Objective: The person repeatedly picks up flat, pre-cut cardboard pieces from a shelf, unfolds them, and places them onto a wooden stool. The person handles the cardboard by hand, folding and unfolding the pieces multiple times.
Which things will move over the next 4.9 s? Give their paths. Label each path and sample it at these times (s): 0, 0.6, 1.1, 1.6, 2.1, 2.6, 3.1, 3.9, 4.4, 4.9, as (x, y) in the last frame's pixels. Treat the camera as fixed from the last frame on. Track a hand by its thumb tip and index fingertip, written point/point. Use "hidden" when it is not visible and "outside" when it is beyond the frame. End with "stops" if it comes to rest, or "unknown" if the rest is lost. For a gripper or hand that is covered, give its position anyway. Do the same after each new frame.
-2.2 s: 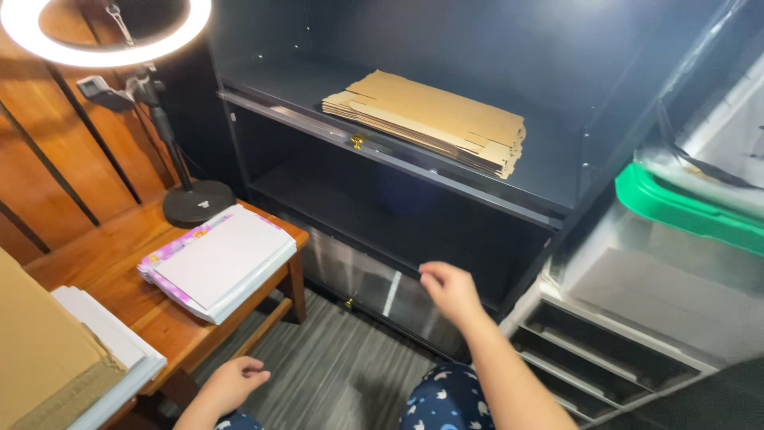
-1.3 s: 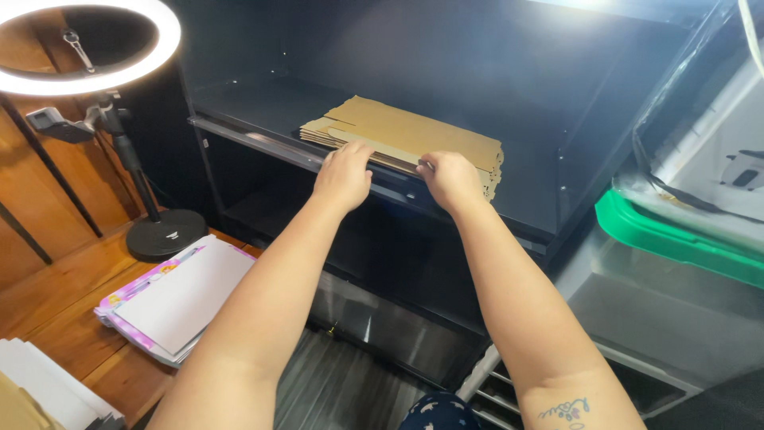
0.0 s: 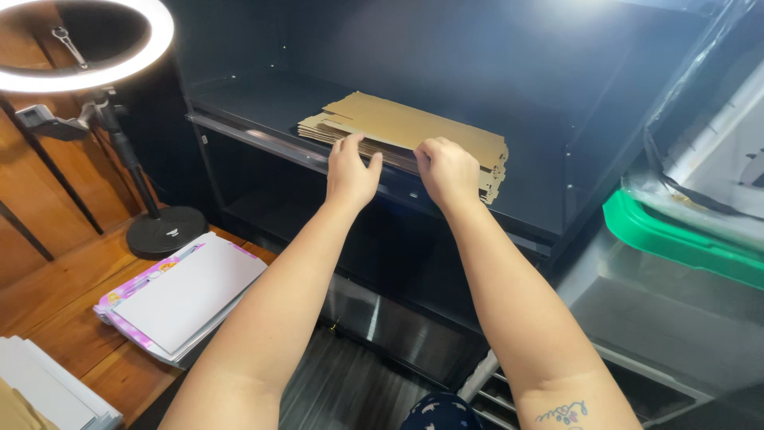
flat die-cut brown cardboard box blank: (412, 127) (379, 153) (365, 163) (263, 191) (182, 258) (195, 270) (205, 282) (193, 290) stops
left hand: (379, 154)/(362, 138) (356, 182)/(353, 174) (336, 187)/(337, 174) (246, 213)/(237, 190) (71, 325)/(77, 319) (78, 300)/(89, 304) (89, 293)/(98, 294) (216, 324)/(188, 310) (226, 323)/(197, 308) (229, 321)/(199, 307)
right hand: (421, 155)/(422, 157) (371, 196)/(377, 201) (389, 209)/(393, 185) (350, 177)/(342, 167) (306, 200)/(298, 191) (316, 247)/(316, 236) (320, 269)/(320, 260) (311, 290)/(319, 272) (310, 314)/(315, 300) (316, 312)/(321, 300)

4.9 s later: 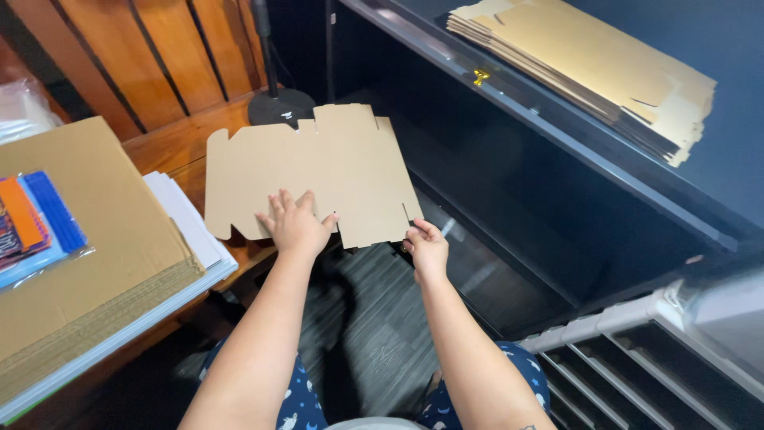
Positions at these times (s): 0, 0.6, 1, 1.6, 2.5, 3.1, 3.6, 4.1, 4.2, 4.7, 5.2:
flat die-cut brown cardboard box blank: (315, 177) (270, 195) stops
flat die-cut brown cardboard box blank: (587, 66) (587, 66) (587, 66) (594, 44) (556, 56) (493, 71) (393, 128) (360, 172) (362, 180) (366, 191) (367, 187)
left hand: (334, 215)/(309, 194) (407, 136)/(397, 124) (546, 86)/(554, 58) (552, 93)/(559, 61) (546, 68)/(487, 68) (460, 80)/(443, 60) (334, 124)/(332, 105) (308, 172)/(310, 154) (308, 175)/(309, 160) (313, 193)/(303, 168) (313, 187)/(297, 157)
right hand: (407, 230)/(414, 220) (580, 102)/(582, 86) (601, 110)/(607, 94) (605, 101)/(608, 98) (591, 115)/(595, 116) (629, 111)/(632, 99) (505, 154)/(494, 158) (417, 210)/(419, 202) (408, 220)/(412, 206) (397, 252)/(403, 224) (400, 236)/(403, 208)

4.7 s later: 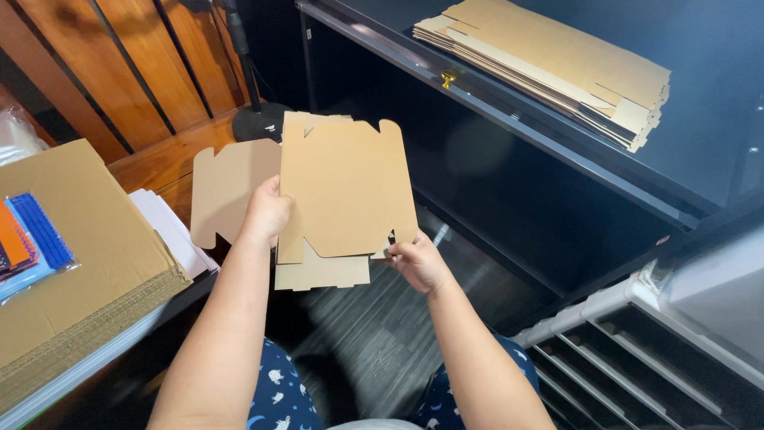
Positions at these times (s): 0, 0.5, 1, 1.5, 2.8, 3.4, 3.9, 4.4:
flat die-cut brown cardboard box blank: (346, 191) (346, 187) (336, 195) (328, 189) (295, 179) stops
left hand: (297, 197)/(287, 174) (296, 190)/(279, 164) (412, 201)/(378, 187) (360, 180)/(363, 184) (193, 186)/(194, 177) (194, 206)/(192, 202) (198, 205)/(198, 203) (197, 194)/(199, 191)
right hand: (380, 248)/(385, 221) (382, 233)/(383, 206) (411, 188)/(361, 193) (368, 231)/(366, 203) (391, 181)/(391, 173) (387, 198)/(389, 190) (385, 202)/(391, 191) (389, 193)/(395, 180)

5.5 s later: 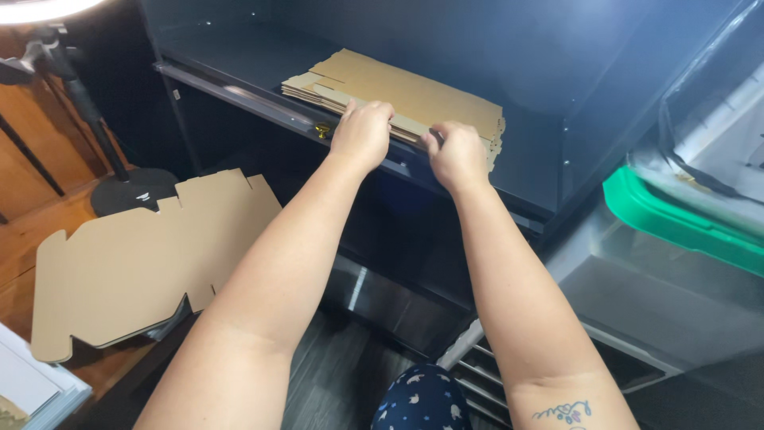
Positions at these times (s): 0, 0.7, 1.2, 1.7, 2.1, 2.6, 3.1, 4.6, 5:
flat die-cut brown cardboard box blank: (400, 98) (400, 98) (397, 96) (400, 92) (394, 88) (384, 110) (367, 112) (221, 168) (183, 201)
left hand: (387, 124)/(390, 120) (385, 132)/(392, 120) (362, 129)/(357, 109) (386, 129)/(380, 125) (394, 144)/(388, 124) (370, 124)/(365, 123) (358, 132)/(344, 125) (185, 192)/(181, 182) (116, 238)/(117, 226)
right hand: (424, 136)/(432, 128) (420, 142)/(430, 134) (408, 144)/(426, 128) (424, 119)/(427, 117) (413, 112)/(413, 106) (382, 145)/(384, 138) (391, 149)/(399, 131) (256, 192)/(233, 184) (268, 186)/(254, 168)

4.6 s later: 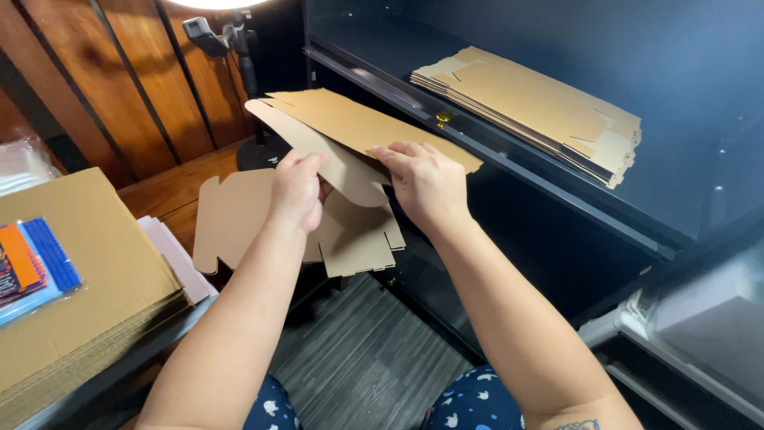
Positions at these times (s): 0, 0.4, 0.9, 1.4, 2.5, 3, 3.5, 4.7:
flat die-cut brown cardboard box blank: (358, 141) (320, 166) (310, 184) (308, 196) (302, 208) (302, 211) (304, 210) (332, 210)
left hand: (324, 158)/(320, 149) (265, 187)/(266, 179) (224, 185)/(219, 173) (197, 205)/(189, 190) (181, 208)/(184, 213) (194, 230)/(191, 227) (197, 235)/(199, 234) (306, 151)/(301, 141)
right hand: (390, 164)/(373, 154) (396, 162)/(389, 143) (390, 184)/(390, 170) (402, 203)/(406, 194) (394, 232)/(399, 224) (390, 235)/(398, 226) (390, 237)/(398, 228) (471, 169)/(474, 148)

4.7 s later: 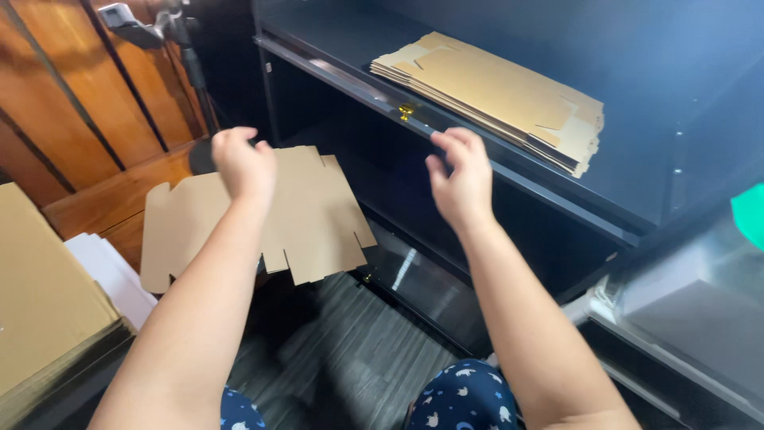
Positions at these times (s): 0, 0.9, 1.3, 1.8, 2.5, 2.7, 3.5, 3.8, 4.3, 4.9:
flat die-cut brown cardboard box blank: (492, 92) (492, 92) (492, 92) (495, 75) (481, 83) (472, 75) (419, 109) (391, 143) (339, 174) (302, 189)
left hand: (260, 146)/(253, 136) (487, 116)/(490, 102) (488, 117)/(486, 103) (465, 77)/(462, 67) (494, 97)/(475, 71) (471, 104)/(455, 74) (369, 118)/(373, 93) (337, 145)/(348, 122) (284, 172)/(297, 153) (338, 212)/(312, 193)
right hand: (432, 159)/(434, 137) (525, 130)/(523, 124) (525, 129)/(526, 132) (540, 108)/(542, 118) (518, 126)/(518, 127) (548, 114)/(545, 113) (531, 115)/(519, 125) (474, 146)/(457, 151) (394, 201)/(392, 191) (332, 223)/(337, 216)

